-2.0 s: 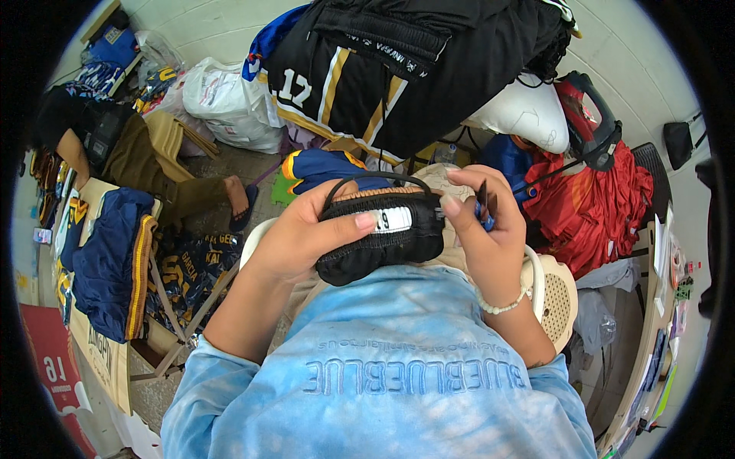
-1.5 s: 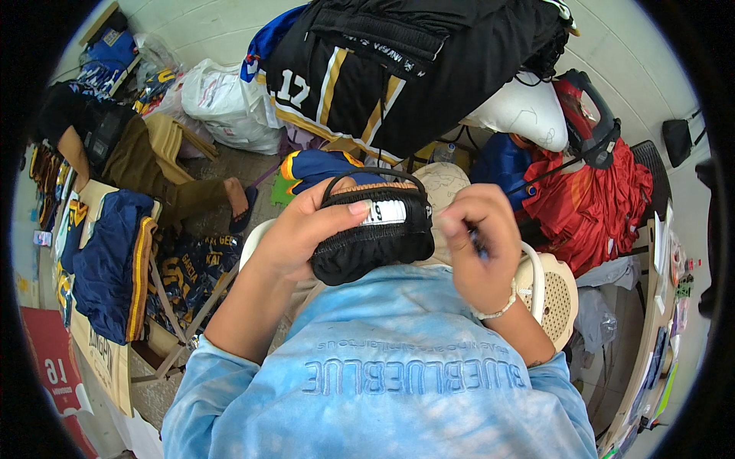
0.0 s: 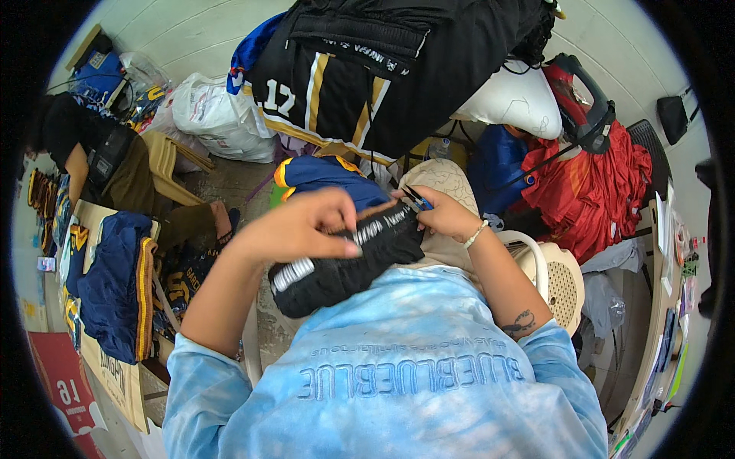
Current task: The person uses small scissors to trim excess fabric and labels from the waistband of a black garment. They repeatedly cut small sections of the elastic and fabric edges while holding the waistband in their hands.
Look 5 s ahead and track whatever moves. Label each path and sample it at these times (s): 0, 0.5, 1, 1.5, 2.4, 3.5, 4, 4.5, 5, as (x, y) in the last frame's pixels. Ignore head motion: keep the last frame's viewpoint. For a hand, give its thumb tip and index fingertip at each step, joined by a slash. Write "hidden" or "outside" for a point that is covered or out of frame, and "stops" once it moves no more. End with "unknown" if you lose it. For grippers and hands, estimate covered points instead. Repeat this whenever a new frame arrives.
navy and black shorts with yellow trim: (345, 247) (309, 144) (295, 124) (340, 116) (346, 253) (353, 259) (359, 263) (360, 258) (364, 246)
small blue-handled thread scissors: (418, 200) (394, 161) (449, 139) (505, 119) (489, 292) (477, 287) (475, 287) (463, 270) (448, 249)
left hand: (354, 256)/(349, 231) (232, 27)/outside unknown
right hand: (415, 218)/(396, 194) (379, 161)/(361, 163) (351, 192)/(329, 195) (475, 119)/(488, 111) (467, 322)/(453, 302) (453, 310)/(448, 299) (453, 310)/(449, 302) (404, 273)/(399, 258) (410, 256)/(411, 261)

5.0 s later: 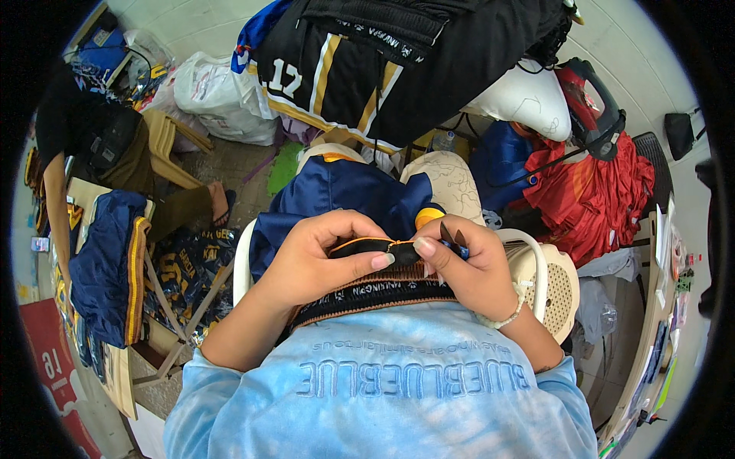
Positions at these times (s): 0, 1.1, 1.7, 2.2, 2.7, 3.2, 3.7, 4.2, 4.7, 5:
navy and black shorts with yellow trim: (367, 235) (370, 237) (371, 234) (370, 234) (369, 233) (346, 243) (348, 238) (362, 256) (372, 253) (378, 247)
small blue-handled thread scissors: (455, 243) (434, 251) (425, 258) (425, 258) (429, 252) (410, 297) (412, 295) (422, 241) (439, 223) (455, 239)
left hand: (381, 266)/(381, 247) (370, 252)/(350, 223) (371, 254)/(352, 225) (370, 257)/(353, 225) (371, 256)/(354, 225) (305, 185)/(307, 181) (315, 169)/(311, 158) (331, 273)/(334, 271) (360, 260)/(370, 205) (384, 264)/(385, 242)
right hand: (415, 248)/(416, 253) (411, 273)/(426, 235) (403, 283)/(415, 244) (403, 282)/(417, 245) (412, 263)/(423, 238) (392, 316)/(388, 301) (397, 317)/(391, 302) (396, 252)/(387, 210) (407, 238)/(409, 224) (417, 246)/(423, 223)

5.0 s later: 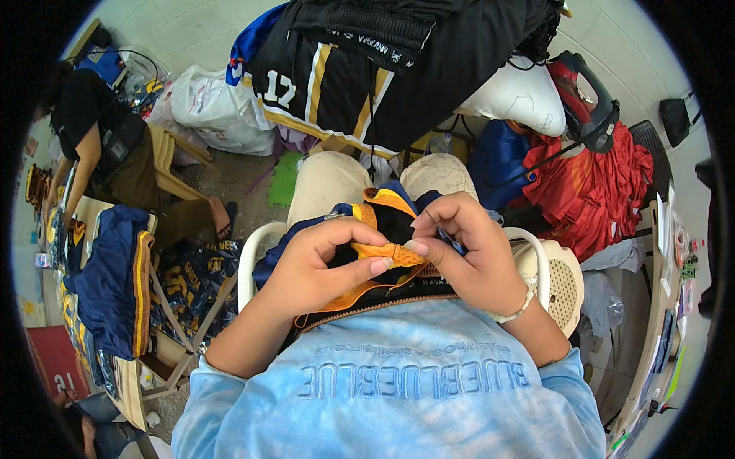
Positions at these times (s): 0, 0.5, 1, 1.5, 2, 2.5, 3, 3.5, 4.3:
small blue-handled thread scissors: (452, 241) (427, 253) (420, 255) (429, 247) (421, 242) (405, 298) (411, 250) (419, 248) (431, 266)
left hand: (383, 268)/(384, 247) (370, 263)/(354, 246) (370, 261)/(361, 249) (368, 260)/(364, 251) (346, 265)/(352, 265) (362, 250)/(362, 225) (363, 256)/(369, 237) (360, 256)/(361, 240) (374, 263)/(365, 230)
right hand: (415, 249)/(420, 227) (405, 280)/(405, 230) (400, 276)/(417, 247) (410, 270)/(421, 235) (407, 252)/(401, 239) (403, 286)/(380, 269) (396, 272)/(411, 239) (405, 267)/(418, 235) (416, 264)/(393, 249)

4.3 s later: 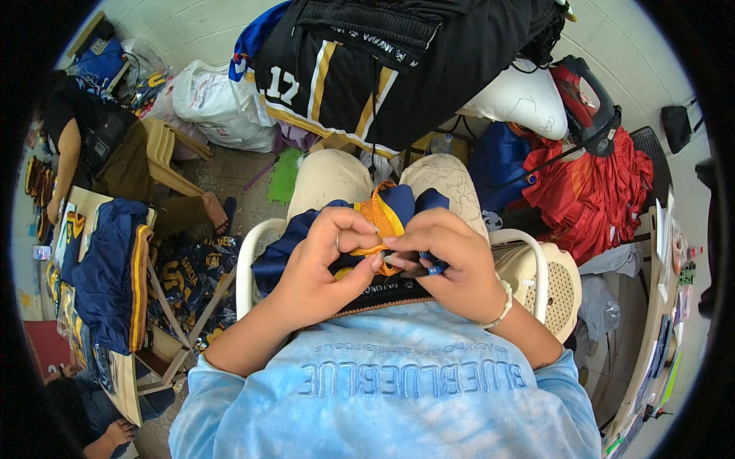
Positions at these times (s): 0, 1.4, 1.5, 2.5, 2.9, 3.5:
small blue-handled thread scissors: (432, 265) (411, 253) (412, 254) (412, 248) (415, 247) (430, 245)
left hand: (375, 261)/(367, 228) (367, 258)/(349, 207) (367, 260)/(348, 210) (366, 256)/(347, 204) (365, 253)/(346, 204) (367, 249)/(359, 218)
right hand: (416, 263)/(394, 247) (399, 273)/(415, 244) (399, 275)/(415, 246) (398, 271)/(414, 243) (403, 264)/(420, 242) (409, 260)/(424, 236)

